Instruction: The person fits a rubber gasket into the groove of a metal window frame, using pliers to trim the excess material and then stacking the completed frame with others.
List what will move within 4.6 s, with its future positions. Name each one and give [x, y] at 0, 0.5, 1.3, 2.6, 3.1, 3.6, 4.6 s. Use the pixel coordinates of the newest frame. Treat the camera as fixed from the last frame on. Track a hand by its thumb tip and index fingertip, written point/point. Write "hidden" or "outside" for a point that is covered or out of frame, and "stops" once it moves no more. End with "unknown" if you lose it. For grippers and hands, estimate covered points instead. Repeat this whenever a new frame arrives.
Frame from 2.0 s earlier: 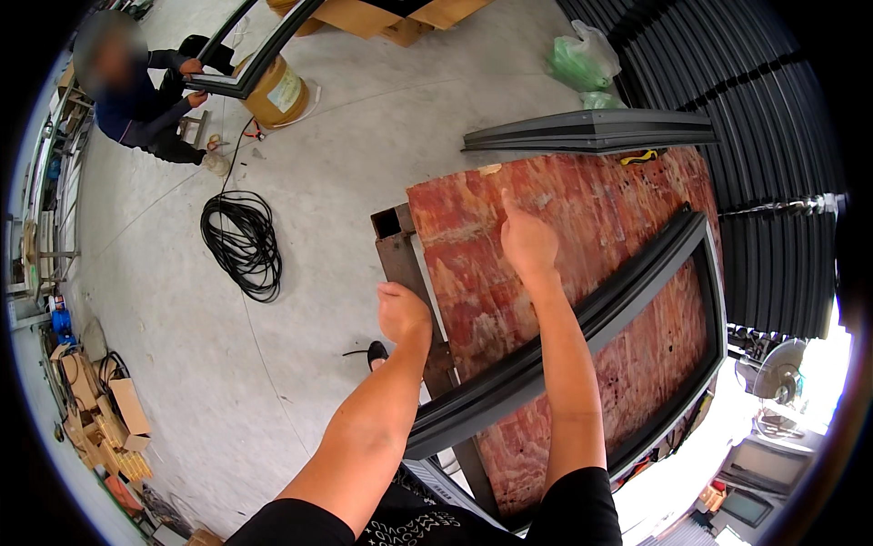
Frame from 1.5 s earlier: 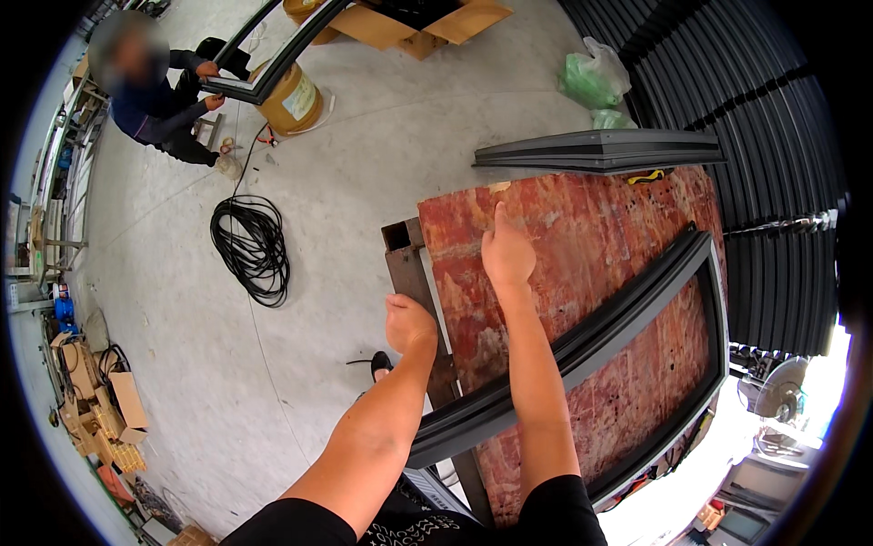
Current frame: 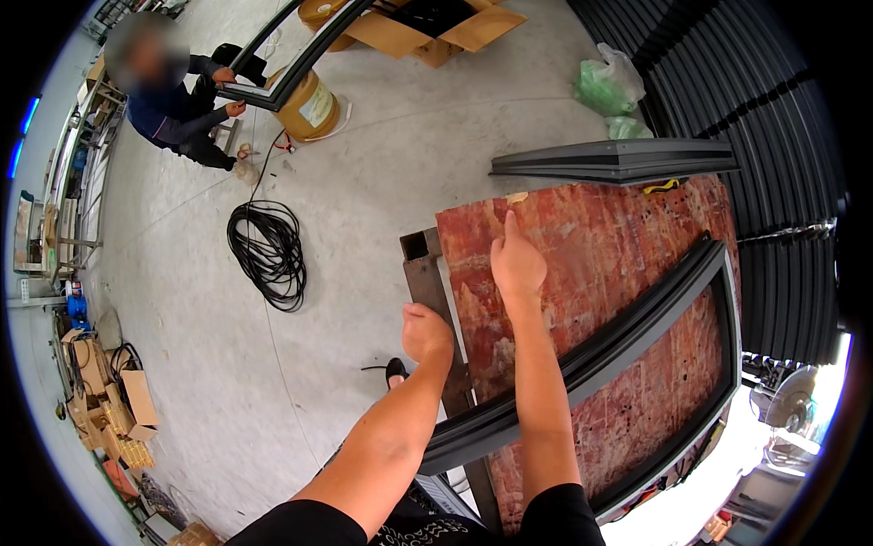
right hand: [502, 243]/[511, 215] [515, 243]/[522, 218] [528, 273]/[524, 247] [532, 284]/[533, 266] [537, 279]/[537, 258] [529, 245]/[532, 224] [520, 267]/[522, 234]

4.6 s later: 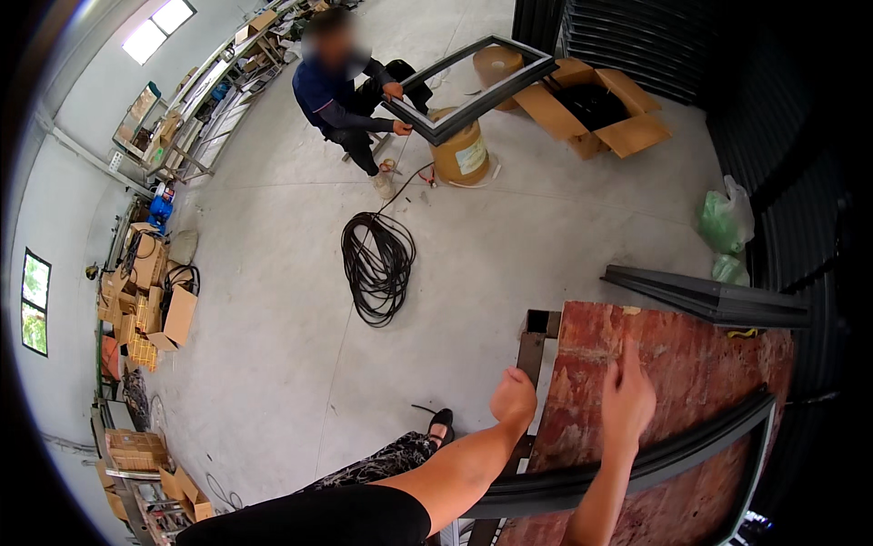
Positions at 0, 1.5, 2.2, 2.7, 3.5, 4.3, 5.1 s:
right hand: [619, 368]/[631, 342] [609, 433]/[615, 439] [613, 375]/[621, 351] [614, 365]/[624, 350] [603, 358]/[618, 353] stops

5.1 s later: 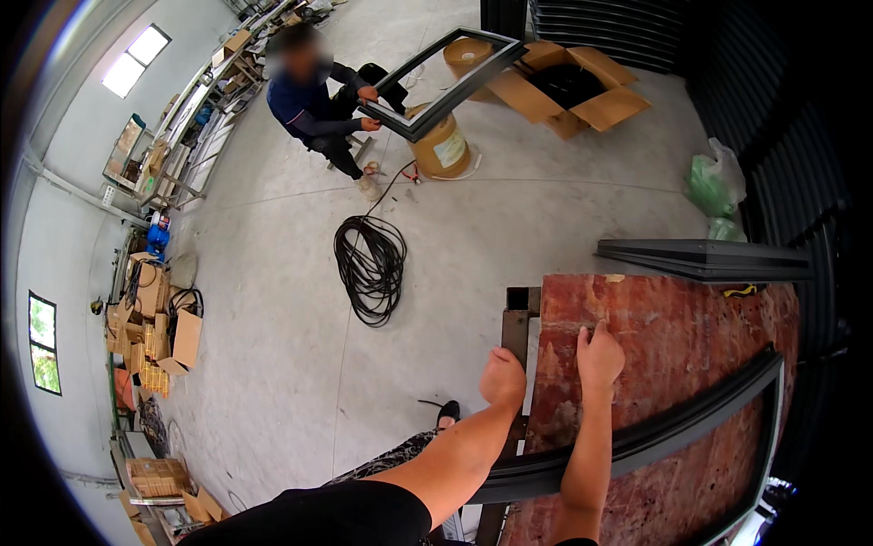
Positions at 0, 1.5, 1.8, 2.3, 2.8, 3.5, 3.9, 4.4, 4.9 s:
dark grey metal window frame: [652, 467] [652, 467] [652, 467] [655, 457] [664, 453] [652, 452] [654, 474] [657, 504] [630, 500]
left hand: [498, 348]/[500, 360] [500, 350]/[502, 361] [501, 349]/[503, 360] [499, 349]/[502, 361] [499, 349]/[503, 362] [501, 354]/[505, 367] [498, 350]/[500, 366] [490, 333]/[487, 339] [489, 389]/[474, 394]
right hand: [587, 330]/[601, 327] [611, 320]/[626, 316] [606, 335]/[620, 327] [597, 445]/[598, 455] [598, 433]/[601, 445] [602, 430]/[602, 446] [601, 428]/[602, 440] [598, 424]/[600, 433] outside

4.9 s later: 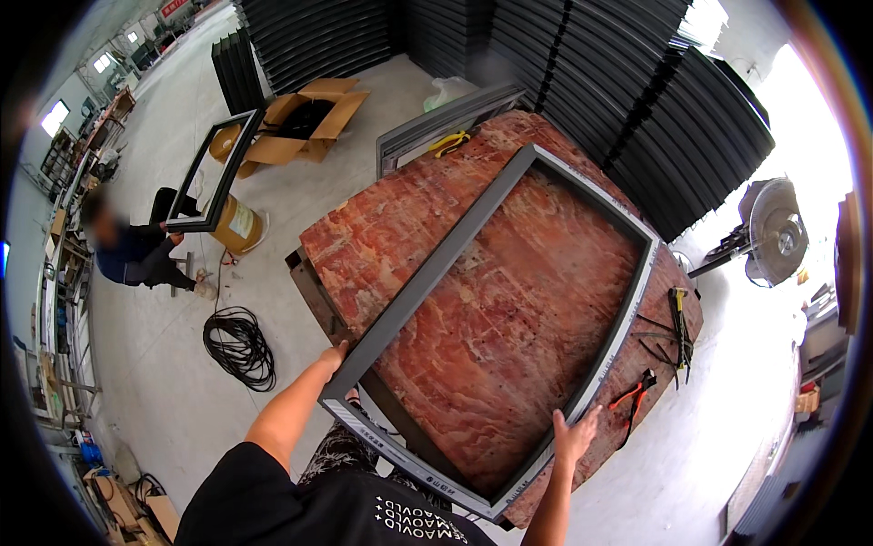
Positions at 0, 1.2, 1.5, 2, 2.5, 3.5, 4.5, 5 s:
dark grey metal window frame: [498, 328] [461, 371] [378, 395] [276, 439] [341, 480] [266, 485] [211, 262] [330, 135]
left hand: [338, 341]/[338, 357] [337, 398]/[350, 405] [278, 431]/[297, 434] [253, 501]/[265, 499] [321, 544]/[332, 545] [234, 488]/[249, 500] [181, 242]/[194, 270] [300, 107]/[306, 132]
right hand: [558, 412]/[601, 403] [544, 482]/[582, 462] [477, 486]/[514, 463] [310, 423]/[312, 401] [334, 445]/[338, 437] [257, 480]/[265, 477] [197, 236]/[209, 241] [311, 106]/[324, 106]

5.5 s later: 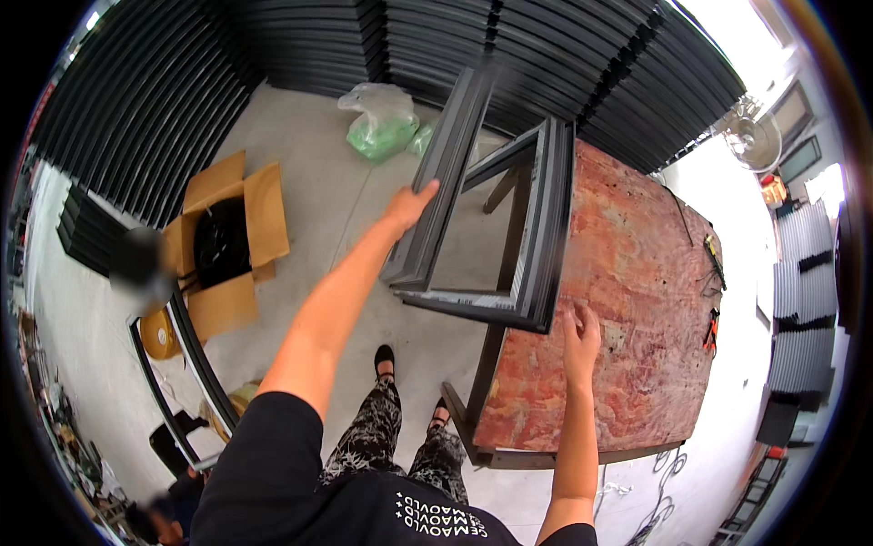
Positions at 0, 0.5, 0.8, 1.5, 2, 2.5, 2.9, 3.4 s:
dark grey metal window frame: [443, 198] [459, 199] [472, 211] [448, 194] [484, 201] [484, 191] [473, 209] [473, 209]
dark grey metal window frame: [511, 232] [523, 220] [531, 221] [492, 201] [527, 209] [529, 205] [500, 239] [500, 239]
left hand: [434, 180]/[414, 193] [469, 205]/[450, 219] [496, 238]/[474, 252] [446, 223]/[430, 236] [491, 214]/[472, 227] [475, 227]/[449, 226] [364, 388]/[369, 374] [505, 494]/[495, 486]
right hand: [569, 314]/[578, 303] [552, 264]/[561, 269] [548, 263]/[558, 269] [512, 250]/[520, 253] [545, 250]/[552, 252] [528, 323]/[551, 312] [467, 478]/[480, 469] outside

